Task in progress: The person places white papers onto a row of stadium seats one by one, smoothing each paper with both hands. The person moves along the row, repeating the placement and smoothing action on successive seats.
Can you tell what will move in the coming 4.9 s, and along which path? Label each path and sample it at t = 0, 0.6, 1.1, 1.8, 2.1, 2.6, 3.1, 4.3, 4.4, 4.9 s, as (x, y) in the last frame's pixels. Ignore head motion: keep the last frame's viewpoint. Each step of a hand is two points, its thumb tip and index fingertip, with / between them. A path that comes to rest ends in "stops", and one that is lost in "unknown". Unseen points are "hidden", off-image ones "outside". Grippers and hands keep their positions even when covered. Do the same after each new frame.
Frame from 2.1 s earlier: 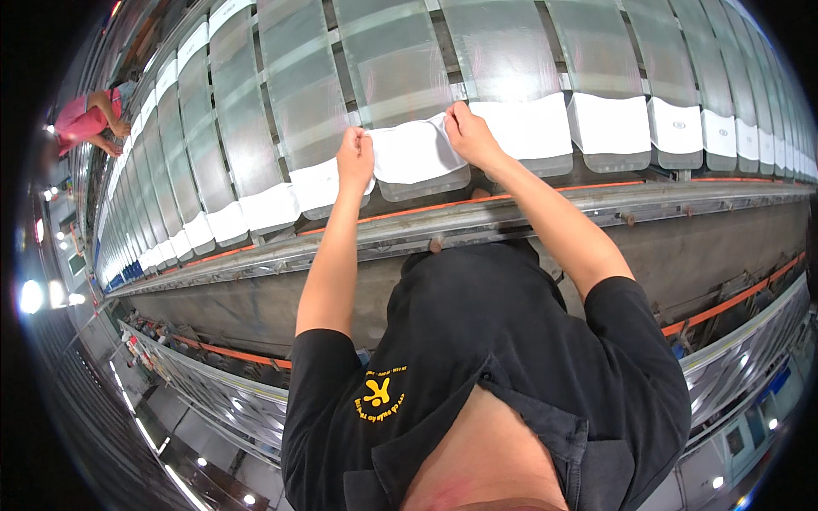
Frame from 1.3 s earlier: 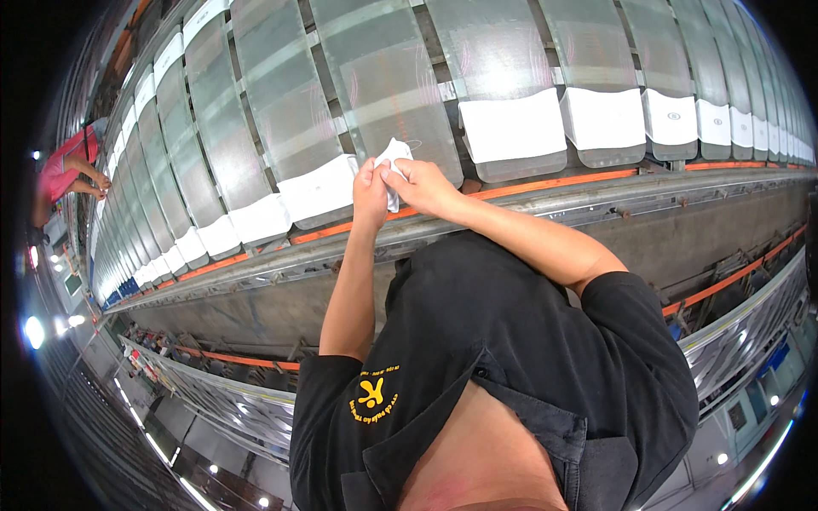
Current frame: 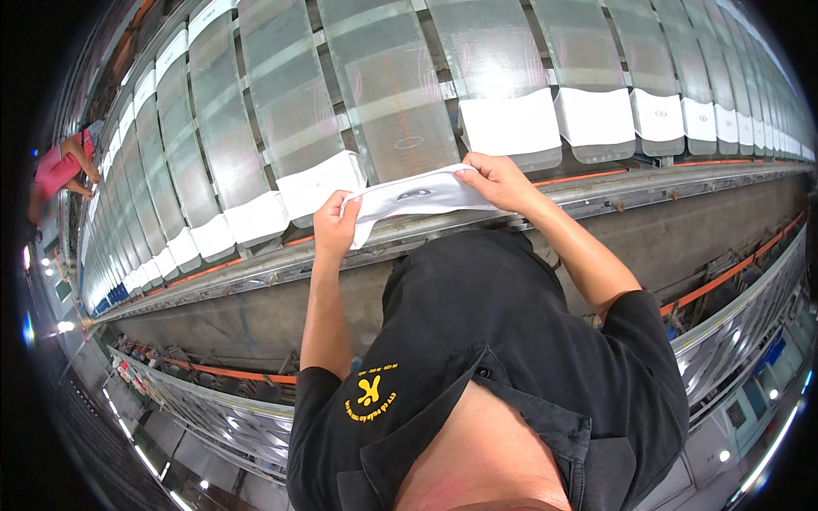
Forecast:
white fabric band with oval logo: (412, 195) (412, 160) (598, 115) stops
white fabric band with oval logo: (317, 184) (317, 184) (317, 184) (500, 128) (500, 128) (508, 126) (519, 138) (516, 133) (512, 133) (659, 116)
left hand: (356, 198)/(360, 201) (370, 176)/(358, 171) (406, 137)/(401, 145) (449, 117)/(439, 113) (471, 111)/(461, 101) (483, 118)/(475, 118) (492, 138)/(484, 129) (475, 142)/(456, 139) (484, 144)/(461, 141) (526, 106)/(508, 99)
right hand: (457, 173)/(471, 181) (456, 164)/(462, 145) (550, 106)/(552, 98) (548, 99)/(548, 100) (521, 109)/(526, 114) (513, 128)/(520, 144) (513, 149)/(524, 162) (551, 140)/(557, 119) (541, 148)/(547, 135) (627, 105)/(626, 101)

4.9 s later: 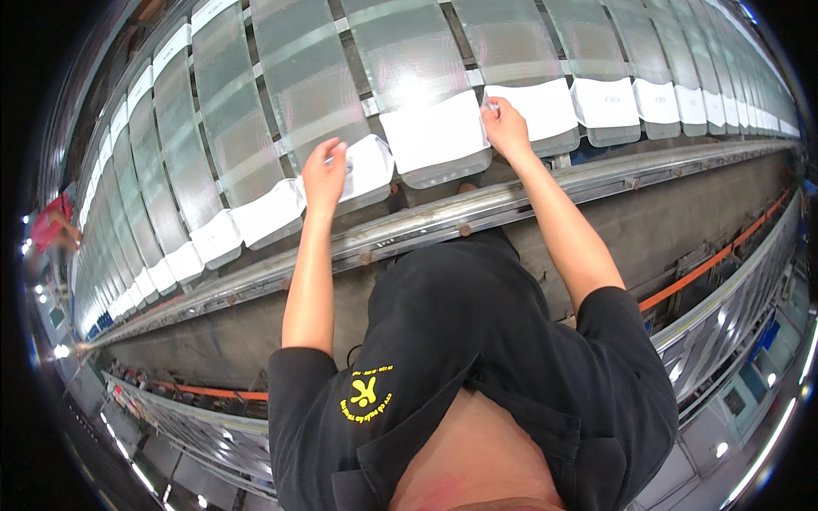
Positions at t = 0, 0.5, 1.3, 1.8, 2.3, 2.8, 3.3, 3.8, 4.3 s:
white fabric band with oval logo: (358, 170) (435, 134) (435, 133) (439, 142) (440, 167) (449, 157) (443, 149) (631, 101) (631, 101)
white fabric band with oval logo: (268, 212) (268, 212) (268, 212) (268, 212) (268, 212) (268, 212) (268, 212) (268, 212) (522, 106)
left hand: (343, 147)/(334, 141) (376, 117)/(370, 118) (414, 130)/(404, 134) (413, 145)/(413, 150) (407, 159)/(407, 163) (407, 155)/(394, 158) (404, 168)/(396, 173) (411, 150)/(400, 153) (503, 106)/(485, 106)
right hand: (482, 110)/(488, 104) (472, 98)/(473, 97) (437, 120)/(444, 130) (425, 165)/(432, 164) (421, 208)/(431, 200) (481, 134)/(486, 136) (457, 150)/(474, 133) (534, 138)/(532, 142) (586, 105)/(579, 98)

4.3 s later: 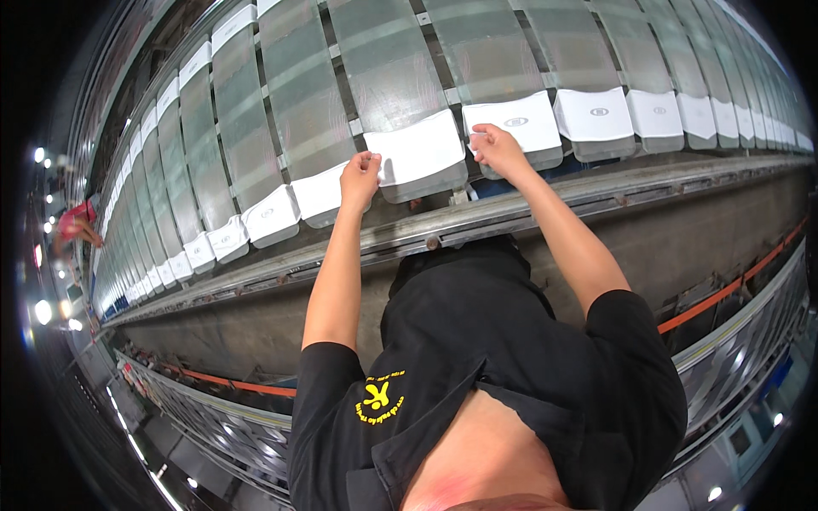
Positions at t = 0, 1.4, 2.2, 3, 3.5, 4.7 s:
white fabric band with oval logo: (415, 148) (411, 160) (423, 193) (449, 148) (548, 121) (548, 121)
white fabric band with oval logo: (321, 192) (321, 192) (321, 192) (321, 192) (433, 161) (493, 144)
left hand: (379, 156)/(372, 156) (401, 154)/(397, 164) (395, 195)/(392, 203) (407, 163)/(397, 169) (430, 157)/(417, 160) (427, 138)/(418, 130)
right hand: (470, 139)/(470, 131) (402, 143)/(407, 157) (446, 179)/(450, 180) (465, 148)/(472, 141) (553, 143)/(549, 146) (512, 119)/(509, 121)

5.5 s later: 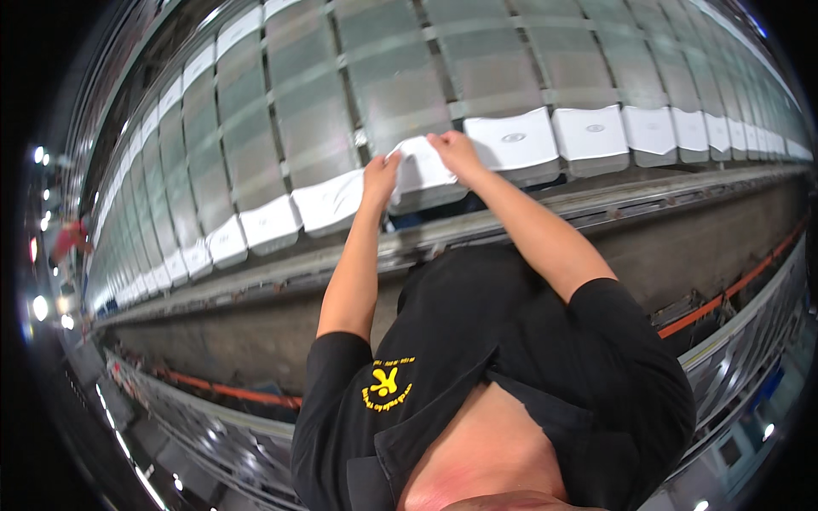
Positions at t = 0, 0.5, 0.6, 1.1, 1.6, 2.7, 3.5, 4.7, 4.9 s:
white fabric band with oval logo: (419, 166) (416, 173) (416, 175) (425, 199) (426, 165) (599, 132) stops
white fabric band with oval logo: (329, 201) (329, 201) (329, 201) (329, 201) (329, 201) (500, 151) (518, 154) (526, 149) (523, 146)
left hand: (394, 155)/(392, 167) (409, 166)/(417, 174) (409, 169)/(416, 176) (383, 185)/(378, 199) (398, 185)/(390, 185) (472, 123)/(469, 126) (511, 138)/(515, 153) (479, 141)/(465, 143) (494, 161)/(479, 165)
right hand: (427, 138)/(436, 148) (414, 172)/(421, 175) (414, 176)/(420, 178) (451, 165)/(457, 167) (467, 184)/(473, 169) (546, 112)/(546, 114) (528, 137)/(526, 155) (557, 140)/(559, 130) (550, 157)/(555, 147)

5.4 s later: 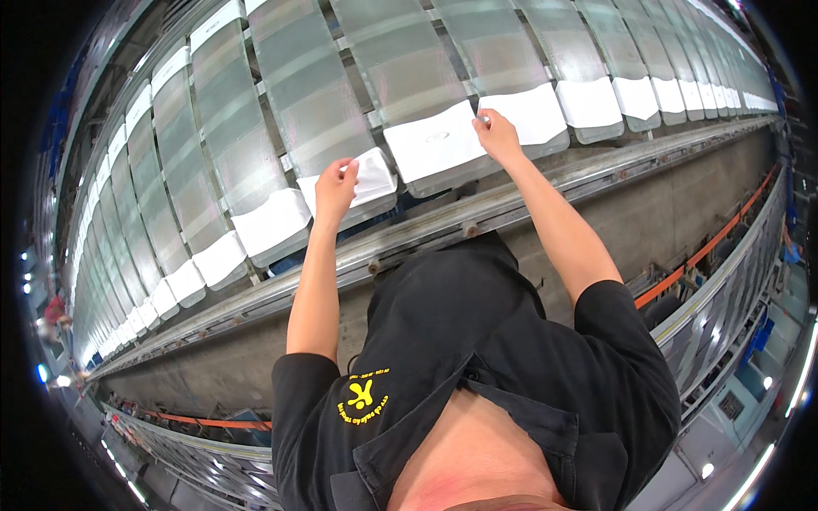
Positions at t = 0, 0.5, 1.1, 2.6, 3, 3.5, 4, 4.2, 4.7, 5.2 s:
white fabric band with oval logo: (358, 180) (445, 138) (444, 141) (436, 148) (597, 104) stops
white fabric band with oval logo: (271, 221) (271, 221) (271, 221) (271, 221) (421, 153) (488, 134) (494, 125) (503, 133) (542, 156) (536, 122)
left hand: (357, 163)/(349, 163) (382, 134)/(377, 136) (415, 140)/(420, 148) (404, 161)/(395, 168) (432, 136)/(420, 139) (464, 108)/(456, 109) (502, 116)/(498, 127) (505, 123)/(507, 133) (520, 144)/(515, 159) (496, 114)/(476, 113)
right hand: (472, 122)/(477, 113) (466, 109)/(467, 112) (432, 144)/(445, 159) (472, 153)/(478, 142) (536, 112)/(538, 106) (549, 93)/(547, 90) (522, 113)/(526, 125) (526, 123)/(530, 138) (571, 144)/(570, 152) (560, 106)/(561, 100)

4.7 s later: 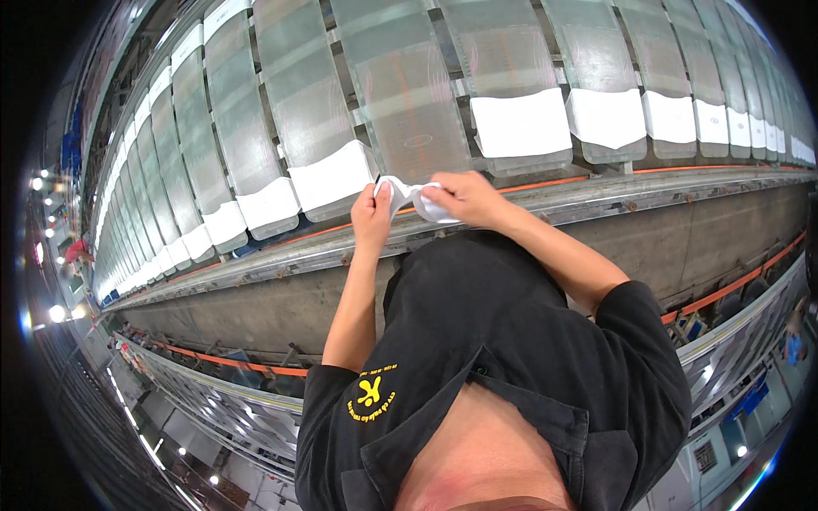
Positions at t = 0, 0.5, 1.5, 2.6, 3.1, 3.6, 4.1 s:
white fabric band with oval logo: (412, 197) (419, 154) (615, 115) stops
white fabric band with oval logo: (330, 176) (330, 176) (500, 126) (499, 134) (507, 186) (540, 200) (518, 140)
left hand: (386, 184)/(386, 197) (374, 146)/(361, 143) (461, 104)/(452, 104) (502, 127)/(506, 140) (503, 167)/(499, 187) (507, 187)/(501, 199) (484, 116)/(474, 125)
right hand: (426, 192)/(440, 196) (461, 130)/(473, 118) (547, 95)/(545, 93) (515, 142)/(521, 153) (563, 178)/(569, 180) (593, 172)/(594, 180) (561, 106)/(565, 113)

